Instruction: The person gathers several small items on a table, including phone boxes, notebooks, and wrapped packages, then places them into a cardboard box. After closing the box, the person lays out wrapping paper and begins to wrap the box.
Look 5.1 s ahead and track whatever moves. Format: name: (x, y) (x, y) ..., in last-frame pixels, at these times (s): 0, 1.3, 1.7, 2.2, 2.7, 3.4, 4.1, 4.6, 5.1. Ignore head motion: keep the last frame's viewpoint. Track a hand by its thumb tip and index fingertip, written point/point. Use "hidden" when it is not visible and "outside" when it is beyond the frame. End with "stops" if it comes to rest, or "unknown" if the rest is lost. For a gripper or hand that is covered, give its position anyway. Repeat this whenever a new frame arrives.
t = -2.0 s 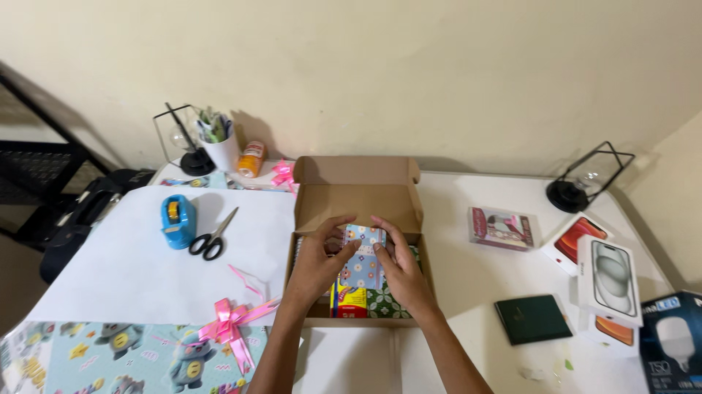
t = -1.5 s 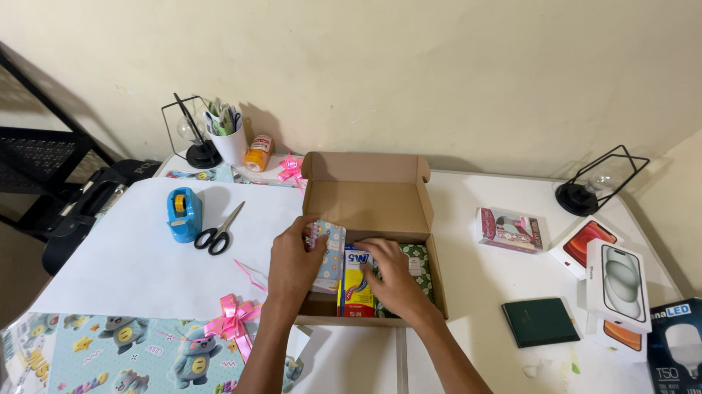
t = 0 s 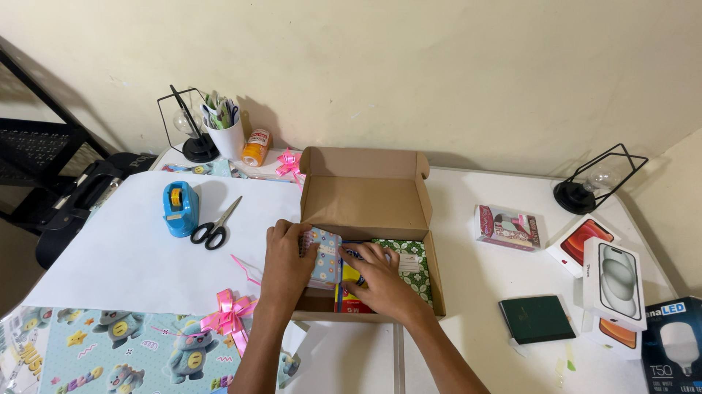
dark green notebook: (536, 320) (530, 318) (523, 311) (532, 313) (530, 266) (384, 263) (349, 265) (352, 267) (355, 258)
left hand: (314, 246)/(307, 227) (536, 303)/(540, 286) (514, 341)/(514, 296) (505, 344)/(521, 290) (509, 270)/(497, 223) (351, 217)/(367, 216) (334, 247)/(329, 232) (329, 252)/(339, 244) (302, 226)/(284, 208)
right hand: (342, 288)/(341, 252) (546, 308)/(561, 283) (528, 312)/(545, 288) (538, 298)/(544, 281) (549, 267)/(540, 249) (399, 258)/(392, 246) (367, 273)/(370, 246) (361, 283)/(367, 249) (415, 238)/(432, 218)

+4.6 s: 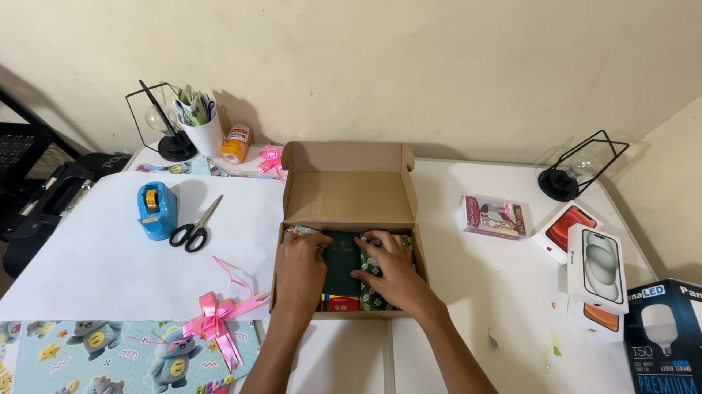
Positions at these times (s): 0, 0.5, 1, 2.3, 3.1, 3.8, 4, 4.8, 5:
brown ZTE cardboard box: (349, 235) (349, 239) (366, 216) (375, 239) (371, 252) (374, 227) stops
left hand: (318, 247)/(328, 238) (289, 222)/(270, 204) (313, 204)/(303, 189) (295, 202)/(309, 195) (309, 252)/(310, 232) (327, 238)/(296, 230) (327, 245)/(302, 246) (323, 250)/(304, 229) (325, 248)/(305, 228)
right hand: (352, 277)/(357, 242) (404, 229)/(421, 209) (417, 212)/(417, 201) (454, 232)/(443, 223) (434, 255)/(430, 236) (432, 243)/(439, 226) (434, 249)/(440, 236) (428, 261)/(437, 230) (431, 258)/(442, 226)

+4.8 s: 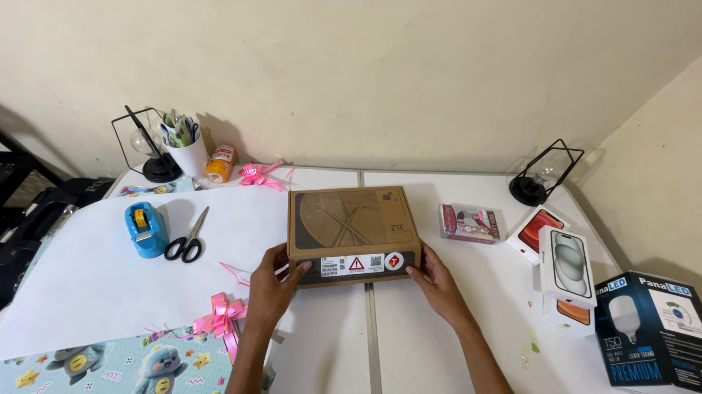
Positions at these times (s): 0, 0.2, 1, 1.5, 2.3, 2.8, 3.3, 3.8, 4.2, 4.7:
brown ZTE cardboard box: (353, 235) (355, 234) (354, 219) (354, 214) (351, 208) (350, 207) (353, 214) (352, 250) (371, 255) (380, 253)
left hand: (307, 264)/(288, 245) (308, 261)/(289, 243) (295, 219)/(279, 213) (297, 210)/(286, 182) (385, 206)/(391, 184) (283, 193)/(278, 175) (282, 203)/(283, 200) (290, 231)/(281, 235) (316, 249)/(307, 240) (332, 238)/(322, 224)
right hand: (409, 268)/(417, 238) (412, 265)/(421, 234) (417, 221)/(427, 201) (420, 203)/(423, 183) (420, 185)/(414, 180) (417, 187)/(412, 177) (426, 204)/(412, 202) (421, 240)/(415, 226) (430, 266)/(433, 235) (418, 251)/(420, 215)

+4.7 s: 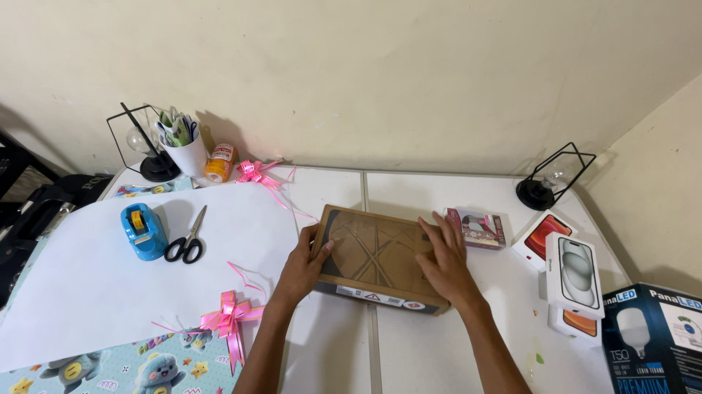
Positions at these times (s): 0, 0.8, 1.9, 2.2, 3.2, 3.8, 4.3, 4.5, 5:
brown ZTE cardboard box: (380, 258) (394, 267) (398, 263) stops
blue bear-print wrapping paper sheet: (126, 367) (126, 367) (126, 367) (126, 367) (102, 380) outside hidden hidden outside
left hand: (330, 242)/(320, 227) (347, 238)/(327, 227) (154, 318)/(139, 294) (105, 338)/(39, 353) (89, 341)/(21, 374) (29, 330)/(17, 319) outside outside outside
right hand: (418, 255)/(421, 218) (422, 255)/(429, 234) (183, 339)/(161, 307) (175, 339)/(161, 315) (208, 321)/(188, 289) (195, 329)/(181, 303) (197, 327)/(188, 303) (202, 329)/(192, 308) (299, 209)/(270, 215)

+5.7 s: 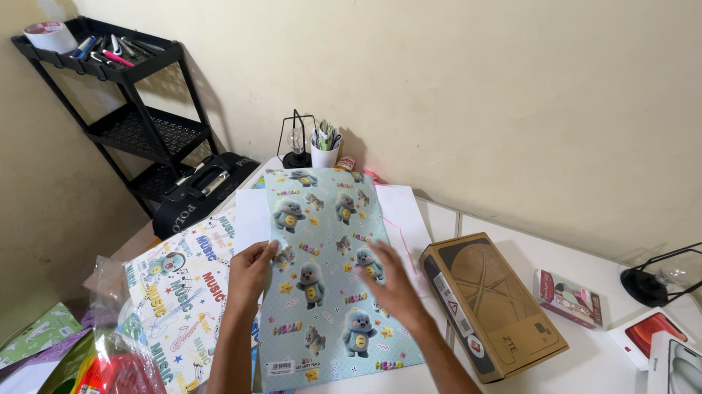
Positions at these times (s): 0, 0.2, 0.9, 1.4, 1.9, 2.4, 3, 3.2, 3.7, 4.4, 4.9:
blue bear-print wrapping paper sheet: (331, 276) (348, 272) (363, 265) (354, 267) (352, 266) (349, 271) (369, 280) (374, 273) (382, 274) (401, 271) (398, 267)
blue bear-print wrapping paper sheet: hidden hidden hidden (291, 308) (275, 290) (264, 286) (262, 301) (250, 305) (208, 308) (259, 269) (259, 269)
blue tape dispenser: (285, 213) (285, 213) (285, 213) (285, 213) (285, 213) (285, 213) (285, 213) (285, 213) (285, 213) (307, 202) (312, 200)
left hand: (276, 244)/(281, 247) (311, 240)/(309, 249) (325, 240)/(314, 237) (293, 255)/(282, 245) (283, 247)/(278, 243) (268, 255)/(258, 252) (241, 259)/(225, 244) (227, 261)/(209, 247) (142, 304)/(119, 289) (328, 239)/(307, 214) (328, 219)/(305, 196)
right hand: (360, 273)/(369, 248) (312, 292)/(337, 250) (348, 271)/(347, 262) (394, 234)/(409, 223) (402, 218)/(407, 212) (394, 228)/(400, 230) (342, 245)/(343, 217) (310, 258)/(309, 231) (312, 270)/(323, 239) (342, 254)/(355, 234) (350, 250)/(358, 252)

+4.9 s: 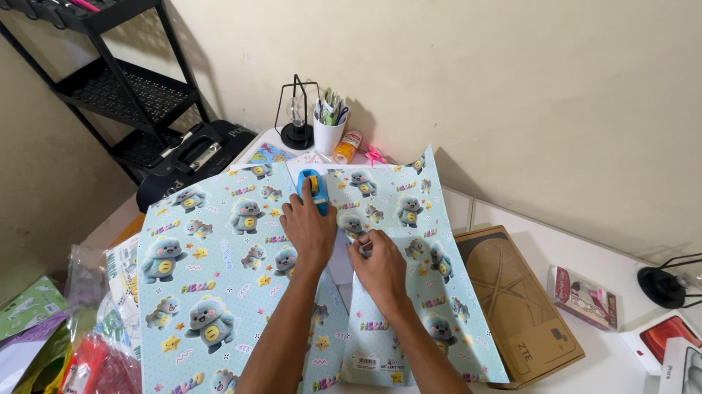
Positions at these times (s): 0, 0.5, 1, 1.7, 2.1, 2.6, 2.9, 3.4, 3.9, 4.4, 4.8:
brown ZTE cardboard box: (516, 303) (516, 303) (516, 303) (511, 309) (508, 321) (492, 315) (497, 314) (564, 299) (614, 309) (651, 360) (604, 339)
blue bear-print wrapping paper sheet: (411, 274) (425, 279) (404, 273) (415, 287) (423, 275) (400, 252) (395, 251) (386, 261) (417, 247) (487, 314) (455, 296)
blue tape dispenser: (313, 190) (285, 210) (278, 215) stops
left hand: (330, 207)/(303, 179) (298, 227)/(279, 201) (388, 216)/(366, 212) (388, 241)/(401, 246) (413, 251)/(428, 257) (391, 250)/(412, 255) (387, 253)/(401, 260) (371, 216)/(364, 213) (490, 204)/(448, 210) (537, 271)/(525, 273) (454, 243)/(444, 241)
right hand: (354, 244)/(362, 246) (397, 225)/(400, 227) (414, 232)/(400, 230) (506, 296)/(517, 303) (510, 299)/(519, 303) (518, 282)/(506, 288) (518, 284)/(495, 282) (603, 279)/(570, 272) (662, 294)/(620, 277) (700, 344)/(659, 327) (644, 320)/(606, 311)

